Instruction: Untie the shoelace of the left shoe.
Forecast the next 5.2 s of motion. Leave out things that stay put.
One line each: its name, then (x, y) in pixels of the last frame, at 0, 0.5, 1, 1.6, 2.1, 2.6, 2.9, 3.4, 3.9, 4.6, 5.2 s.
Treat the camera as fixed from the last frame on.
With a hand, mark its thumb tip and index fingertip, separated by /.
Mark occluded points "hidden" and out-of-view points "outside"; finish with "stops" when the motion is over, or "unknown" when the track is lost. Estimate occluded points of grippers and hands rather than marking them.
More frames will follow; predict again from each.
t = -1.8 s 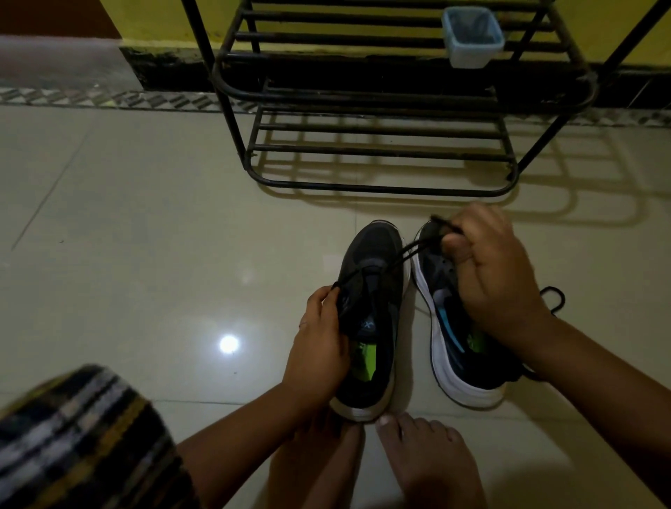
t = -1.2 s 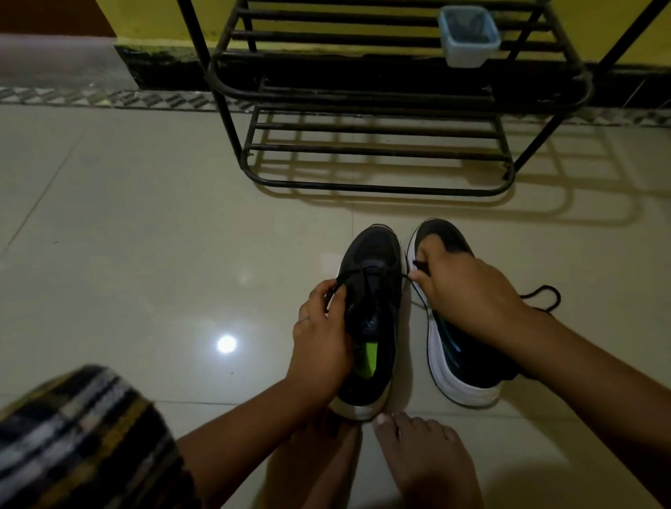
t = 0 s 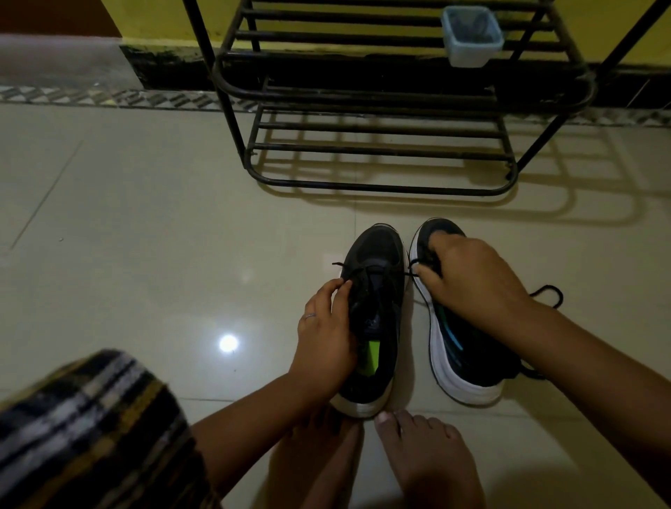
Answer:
black sneaker with white sole: (371, 318) (372, 318) (371, 318) (371, 317) (371, 318) (372, 318) (375, 316) (378, 301) (375, 280) (372, 266) (371, 271)
black sneaker with white sole: (459, 322) (459, 322) (459, 322) (459, 322) (459, 322) (459, 322) (459, 322) (459, 322) (443, 283) (435, 271) (435, 271)
black shoelace: (410, 271) (409, 266) (439, 227) (414, 285) (491, 197) (556, 314) (544, 326) (548, 295) (548, 295) (527, 312) (534, 334)
black shoelace: (547, 299) (547, 299) (547, 299) (547, 299) (547, 299) (547, 299) (547, 299) (547, 299) (547, 299) (538, 319) (535, 339)
left hand: (350, 326)/(346, 278) (348, 328)/(346, 280) (351, 331)/(347, 285) (345, 330)/(347, 283) (344, 327)/(347, 284) (342, 321)/(341, 284) (350, 319)/(349, 282) (359, 300)/(355, 269) (356, 280)/(357, 251) (348, 264)/(352, 235) (349, 272)/(351, 241)
right hand: (412, 261)/(433, 258) (397, 261)/(412, 272) (440, 194)/(428, 207) (417, 281)/(410, 274) (472, 185)/(460, 206) (574, 258)/(567, 282) (528, 301)/(525, 282) (494, 301)/(496, 271) (468, 276)/(457, 243) (510, 325)/(507, 308) (552, 333)/(555, 315)

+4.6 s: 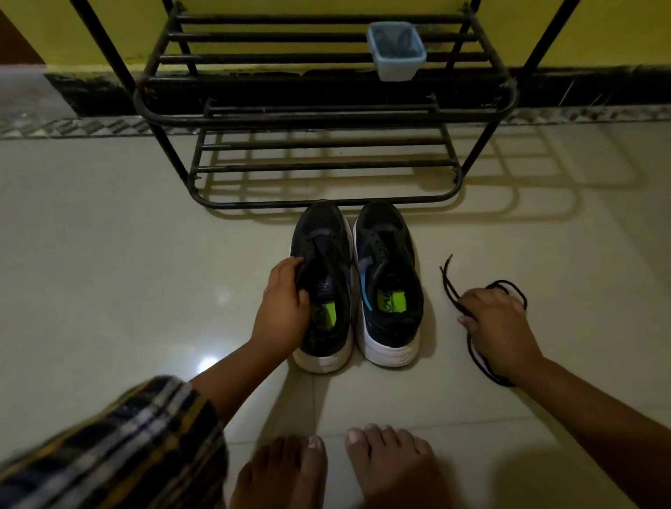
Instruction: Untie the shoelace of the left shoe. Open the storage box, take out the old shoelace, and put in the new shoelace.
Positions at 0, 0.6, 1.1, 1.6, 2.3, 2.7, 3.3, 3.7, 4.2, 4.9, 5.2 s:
black shoelace: (482, 315) (493, 335) (488, 341) (496, 338) stops
black shoelace: (486, 325) (490, 341) (487, 345) (498, 342) stops
small white plastic box: (396, 58) (396, 58) (396, 58) (396, 58) (396, 58) (394, 54) (391, 116) (369, 351) (343, 420) (343, 413) (344, 413)
translucent blue lid: (396, 42) (396, 42) (396, 42) (396, 42) (396, 42) (394, 41) (391, 112) (369, 349) (343, 418) (344, 410) (345, 409)
coiled black shoelace bundle: hidden hidden hidden hidden hidden hidden hidden (369, 353) (343, 421) hidden hidden
left hand: (298, 287)/(300, 256) (299, 295)/(300, 263) (320, 295)/(301, 271) (345, 330)/(310, 270) (360, 125)/(343, 77) (385, 78)/(388, 47) (385, 173)/(381, 104) (345, 391)/(340, 312) (340, 461)/(330, 392) (351, 453)/(337, 391) (351, 446)/(336, 392)
right hand: (469, 329)/(464, 312) (505, 335)/(508, 315) (487, 327)/(484, 301) (401, 341)/(406, 323) (433, 117)/(429, 90) (408, 54)/(403, 49) (424, 136)/(428, 113) (413, 334)/(389, 323) (375, 429)/(367, 404) (397, 451)/(391, 424) (391, 437)/(377, 403)

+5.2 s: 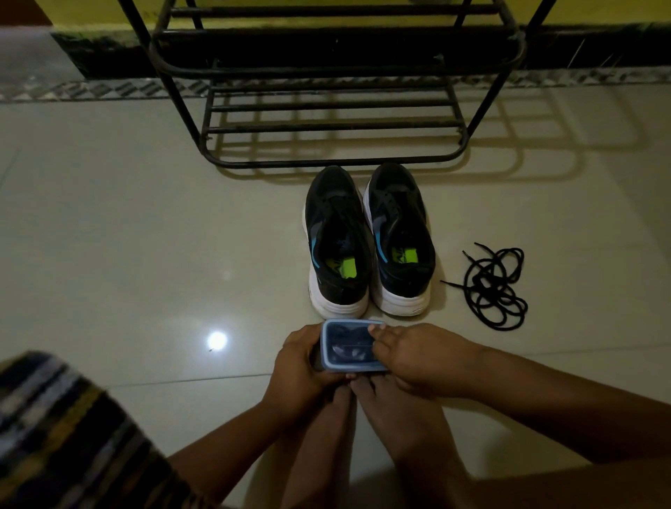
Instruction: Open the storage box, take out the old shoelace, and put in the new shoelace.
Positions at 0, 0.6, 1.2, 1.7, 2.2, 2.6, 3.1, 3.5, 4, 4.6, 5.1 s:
translucent blue lid: (354, 344) (356, 342) (355, 340) (352, 330) (418, 332) (430, 340) (427, 347) (424, 330) stops
coiled black shoelace bundle: hidden hidden hidden hidden (351, 345) (360, 343) (365, 348) (365, 348) (313, 293) (276, 296) (264, 299)
left hand: (360, 372)/(347, 327) (355, 370)/(345, 330) (349, 368)/(341, 333) (368, 371)/(348, 334) (352, 370)/(330, 322) (351, 348)/(351, 318) (333, 370)/(336, 357) (337, 370)/(337, 354) (313, 300)/(303, 303) (266, 312)/(248, 280) (324, 335)/(307, 299)
right hand: (396, 368)/(383, 340) (367, 393)/(361, 353) (340, 379)/(353, 350) (361, 362)/(364, 345) (455, 306)/(445, 319) (466, 349)/(460, 362) (451, 361)/(453, 390) (391, 335)/(398, 355) (371, 344)/(388, 347) (385, 339)/(403, 353) (468, 308)/(499, 240)

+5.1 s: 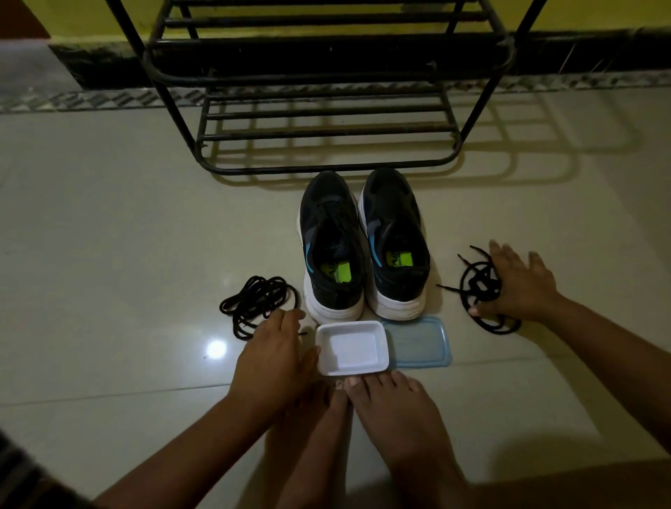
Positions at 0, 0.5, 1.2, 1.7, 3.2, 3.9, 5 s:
black shoelace: (483, 289) (467, 296) (397, 332) (350, 345) (360, 347) stops
black shoelace: (484, 293) (469, 301) (400, 335) (352, 348) (360, 351) stops
left hand: (319, 341)/(302, 304) (316, 342)/(307, 325) (324, 346)/(318, 358) (323, 346)/(315, 358) (316, 325)/(323, 326) (345, 355)/(346, 359) (344, 371)/(340, 365)
right hand: (464, 312)/(494, 243) (464, 314)/(478, 289) (413, 328)/(405, 318) (358, 363)/(349, 319) (395, 343)/(389, 322) (370, 366)/(351, 349) (376, 382)/(368, 379)

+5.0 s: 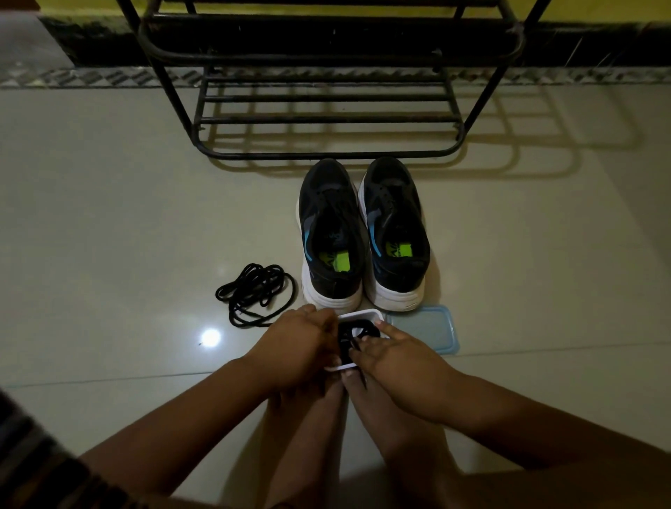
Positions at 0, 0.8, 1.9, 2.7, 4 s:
small white plastic box: (356, 338) (354, 336) (347, 343) (348, 342) (345, 359)
translucent blue lid: (427, 329) (417, 333) (355, 336) (347, 339) (346, 360)
left hand: (341, 360)/(337, 354) (331, 378)/(340, 358) (319, 339)/(329, 323) (338, 355)/(335, 320) (341, 374)/(344, 327)
right hand: (373, 371)/(364, 368) (426, 353)/(417, 301) (376, 325)/(378, 308) (379, 353)/(358, 295) (351, 361)/(354, 314)

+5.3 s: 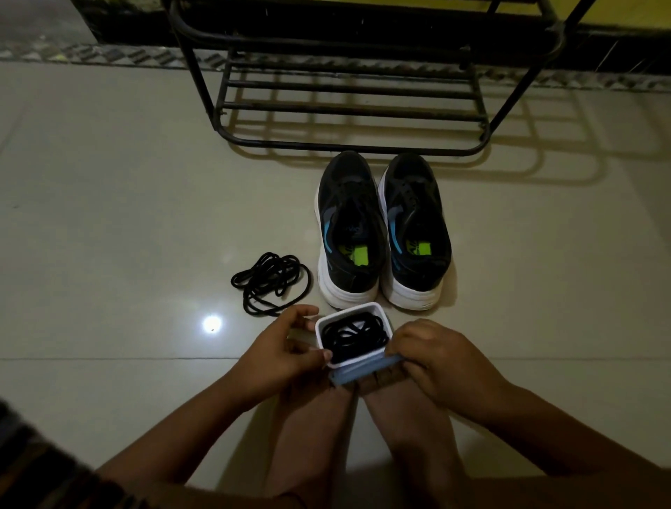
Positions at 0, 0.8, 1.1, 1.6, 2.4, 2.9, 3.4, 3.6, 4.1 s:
small white plastic box: (353, 336) (354, 336) (356, 337) (355, 335) (356, 335) (422, 191) (442, 29) outside outside
translucent blue lid: (366, 367) (371, 336) (360, 337) (355, 333) (356, 333) (422, 188) (443, 25) outside outside
left hand: (330, 357)/(324, 313) (327, 338)/(319, 337) (327, 341)/(321, 334) (316, 337)/(323, 328) (333, 353)/(331, 313) (358, 176)/(374, 171) outside/(406, 11) (436, 7)/outside outside
right hand: (404, 363)/(386, 354) (395, 330)/(389, 307) (376, 352)/(375, 298) (366, 353)/(362, 285) (371, 358)/(366, 292) (474, 185)/(475, 178) (481, 43)/(479, 39) (484, 18)/(483, 10) (470, 0)/(471, 6)

